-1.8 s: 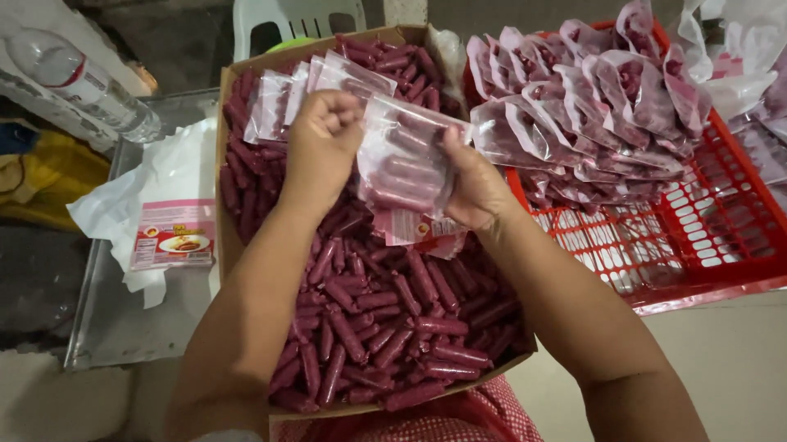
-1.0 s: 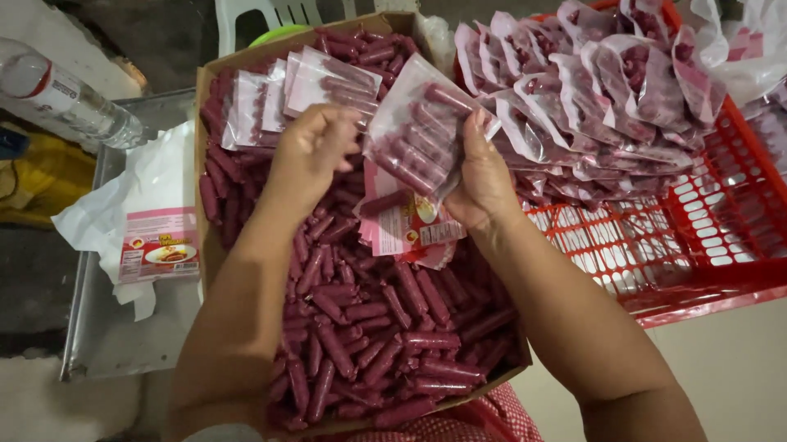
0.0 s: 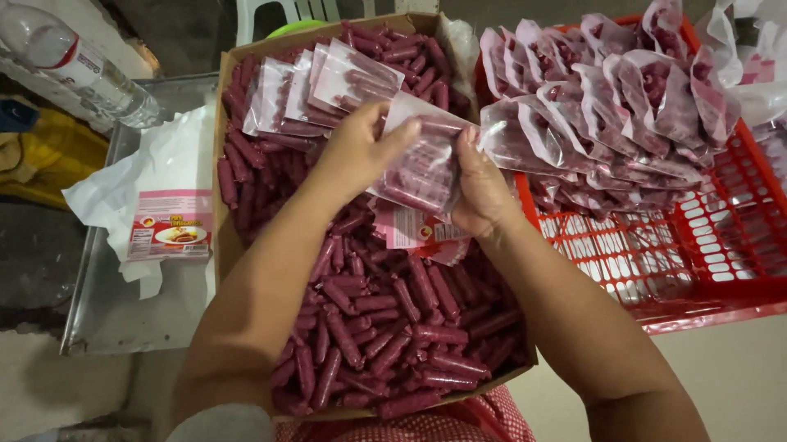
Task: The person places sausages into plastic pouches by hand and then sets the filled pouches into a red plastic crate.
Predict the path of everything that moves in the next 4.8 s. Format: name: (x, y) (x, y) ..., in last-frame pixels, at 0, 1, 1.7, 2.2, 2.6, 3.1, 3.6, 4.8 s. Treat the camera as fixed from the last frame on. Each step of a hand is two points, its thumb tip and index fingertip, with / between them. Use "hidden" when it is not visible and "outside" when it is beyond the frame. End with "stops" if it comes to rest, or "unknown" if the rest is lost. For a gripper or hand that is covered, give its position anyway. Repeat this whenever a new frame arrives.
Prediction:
clear pink-printed sausage pouch: (421, 155) (417, 161) (393, 66) (398, 81) stops
clear pink-printed sausage pouch: (416, 228) (416, 228) (416, 228) (436, 195) (440, 194) (427, 147) (405, 149) (440, 182)
left hand: (417, 133)/(405, 120) (358, 137)/(361, 117) (371, 30)/(367, 35) (405, 173)/(413, 153) (408, 171)/(411, 166) (399, 133)/(406, 130) (383, 140)/(378, 131) (353, 208)/(343, 175)
right hand: (465, 129)/(438, 136) (460, 132)/(434, 133) (433, 161)/(450, 130) (488, 125)/(496, 105) (485, 126)/(487, 110) (406, 243)/(393, 241) (427, 148)/(418, 162) (452, 149)/(455, 159)

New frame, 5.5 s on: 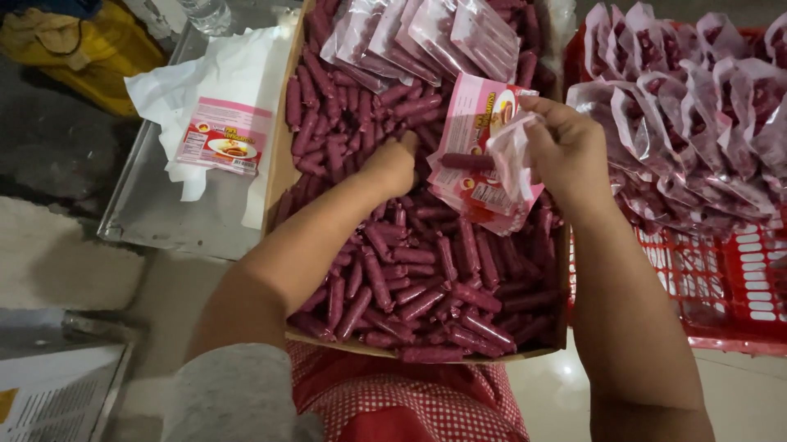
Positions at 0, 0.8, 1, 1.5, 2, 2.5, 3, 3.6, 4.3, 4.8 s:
clear pink-printed sausage pouch: (514, 160) (519, 155) (518, 156) (526, 151) (528, 145) (504, 166) (500, 194) (490, 176) (501, 170) (502, 179)
handful of red sausages: (403, 142) (375, 151) (374, 145) (426, 98) (435, 104) (449, 172) (466, 170) (462, 161) (435, 159) (484, 144)
left hand: (405, 175)/(407, 153) (358, 166)/(366, 128) (361, 163)/(368, 148) (417, 121)/(425, 108) (428, 119)/(423, 98) (463, 189)/(453, 164) (464, 210)/(469, 160) (474, 170)/(469, 118) (450, 165)/(440, 113) (495, 166)/(488, 115)
right hand: (532, 128)/(520, 106) (531, 119)/(519, 106) (532, 122)/(520, 105) (539, 115)/(528, 101) (542, 113)/(538, 92) (506, 135)/(505, 110) (493, 141)/(486, 133) (502, 126)/(486, 133) (522, 115)/(504, 114) (499, 121)/(485, 117)

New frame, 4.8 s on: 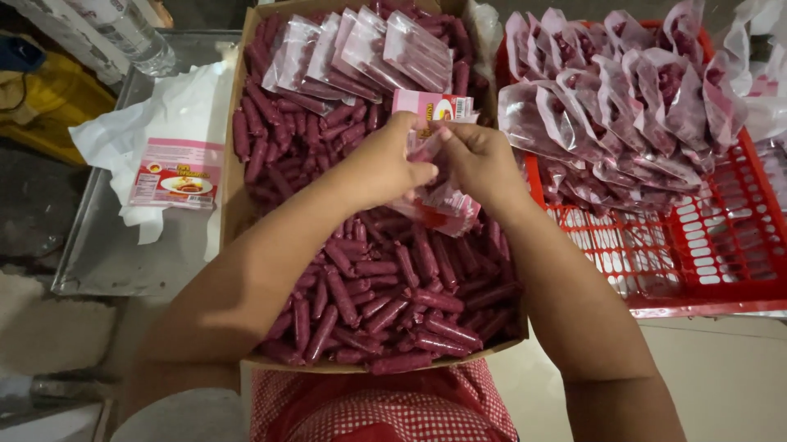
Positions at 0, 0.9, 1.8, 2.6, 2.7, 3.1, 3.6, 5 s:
clear pink-printed sausage pouch: (445, 184) (445, 182) (443, 120) (440, 120) (438, 120) (450, 119) (429, 31) (437, 52)
handful of red sausages: (425, 153) (444, 187) (448, 126) (434, 138) (435, 134) (444, 136) (427, 47) hidden
left hand: (438, 172)/(426, 125) (439, 151)/(438, 138) (426, 109)/(436, 71) (421, 116)/(393, 77) (425, 123)/(396, 71) (438, 104)/(394, 73) outside/(432, 8) (426, 130)/(434, 121)
right hand: (436, 131)/(424, 128) (440, 137)/(452, 91) (453, 120)/(451, 99) (445, 134)/(448, 119) (439, 141)/(445, 124) (490, 108)/(450, 112) (461, 131)/(456, 127) (455, 129)/(462, 124)

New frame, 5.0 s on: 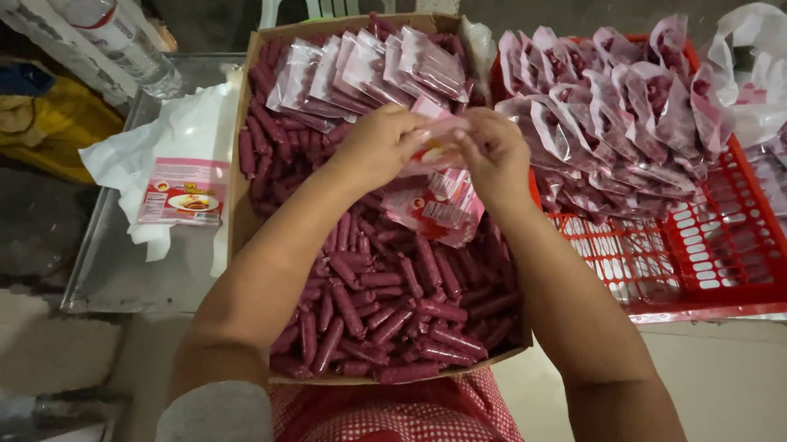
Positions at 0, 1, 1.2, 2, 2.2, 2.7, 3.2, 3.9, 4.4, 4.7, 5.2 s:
clear pink-printed sausage pouch: (437, 145) (412, 185) (417, 201) (449, 169) (457, 164) (452, 162) (452, 168) (443, 172) (441, 182) (433, 200) (435, 187)
handful of red sausages: hidden hidden hidden hidden hidden (351, 132) (359, 134) (352, 158) (398, 182) (396, 177) (407, 151)
left hand: (422, 137)/(430, 128) (421, 167)/(415, 157) (415, 171)/(414, 160) (381, 127)/(380, 116) (356, 151)/(347, 128) (366, 164)/(352, 136) (366, 163)/(357, 139) (363, 162)/(357, 141) (405, 192)/(396, 169) (414, 194)/(400, 165) (409, 159)/(402, 134)
right hand: (450, 135)/(456, 130) (420, 152)/(435, 170) (412, 153)/(421, 169) (453, 134)/(459, 126) (465, 121)/(461, 122) (464, 133)/(458, 125) (462, 135)/(456, 124) (449, 146)/(443, 128) (439, 153)/(431, 135) (423, 159)/(418, 145) (444, 142)/(433, 143)

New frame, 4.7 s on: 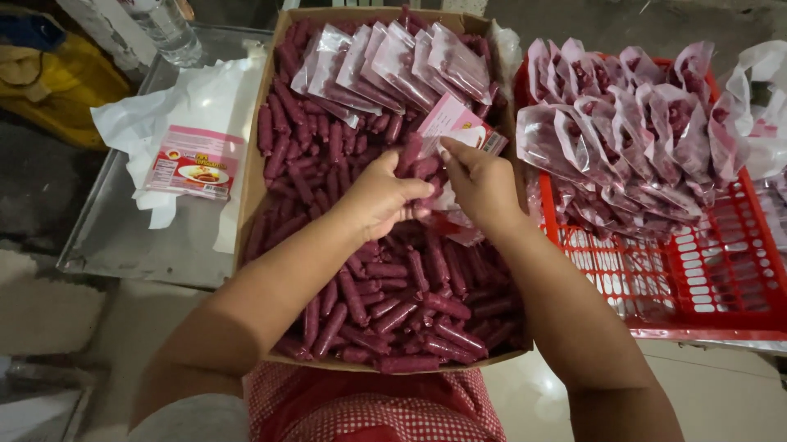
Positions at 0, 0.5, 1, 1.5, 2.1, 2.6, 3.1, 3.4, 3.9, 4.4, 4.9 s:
clear pink-printed sausage pouch: (453, 196) (457, 183) (460, 182) (467, 155) (453, 168) (462, 139) (465, 138) (472, 137) (472, 138) (482, 125) (519, 102)
handful of red sausages: (419, 169) (435, 144) (454, 158) (440, 159) (448, 177) (458, 154) (460, 150) (466, 150) (469, 144) (481, 137) (517, 117)
left hand: (436, 188)/(423, 159) (438, 152)/(432, 127) (445, 168)/(449, 139) (446, 166)/(443, 144) (435, 169)/(435, 169) (418, 140)/(429, 125) (445, 132)/(457, 91) (441, 144)/(450, 102) (442, 134)/(444, 84) (444, 137)/(445, 115) (424, 108)/(423, 84)
right hand: (447, 155)/(443, 140) (471, 140)/(459, 140) (476, 134)/(463, 132) (448, 152)/(445, 140) (477, 130)/(471, 115) (469, 161)/(455, 146) (448, 171)/(447, 126) (464, 159)/(462, 120) (487, 125)/(465, 100) (519, 111)/(484, 109) (573, 84)/(524, 76)

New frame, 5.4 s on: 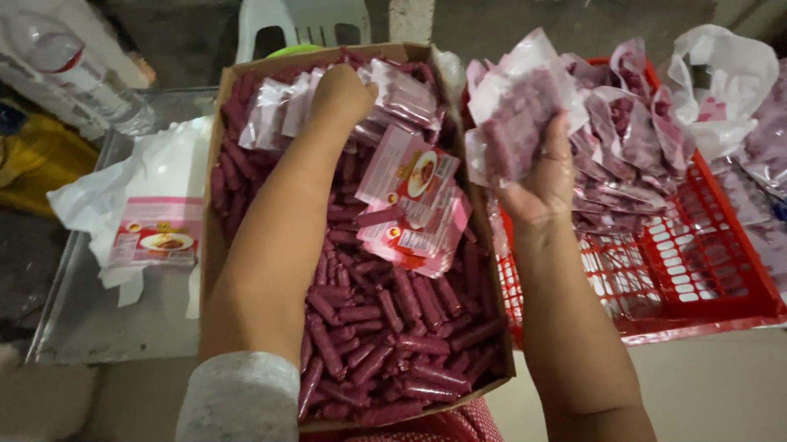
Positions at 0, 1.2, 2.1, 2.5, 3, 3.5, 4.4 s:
clear pink-printed sausage pouch: (389, 101) (405, 64) (419, 149) (522, 186) (574, 247) (526, 243) (533, 264)
clear pink-printed sausage pouch: (407, 93) (424, 58) (434, 142) (529, 182) (574, 244) (526, 243) (533, 264)
clear pink-printed sausage pouch: (523, 113) (426, 163) (453, 141) (540, 182) (578, 243) (529, 243) (533, 264)
handful of red sausages: (521, 125) (425, 168) (455, 152) (539, 185) hidden hidden hidden
left hand: (373, 86)/(355, 91) (383, 9)/(381, 2) (389, 111)/(376, 85) (534, 203)/(497, 116) (592, 265)/(555, 200) (413, 183)/(423, 165) (332, 108)/(323, 94)
right hand: (567, 114)/(530, 96) (469, 134)/(414, 140) (467, 139)/(445, 140) (545, 168)/(522, 154) (573, 225)/(554, 248) (561, 252)/(553, 249) (480, 214)/(466, 201)

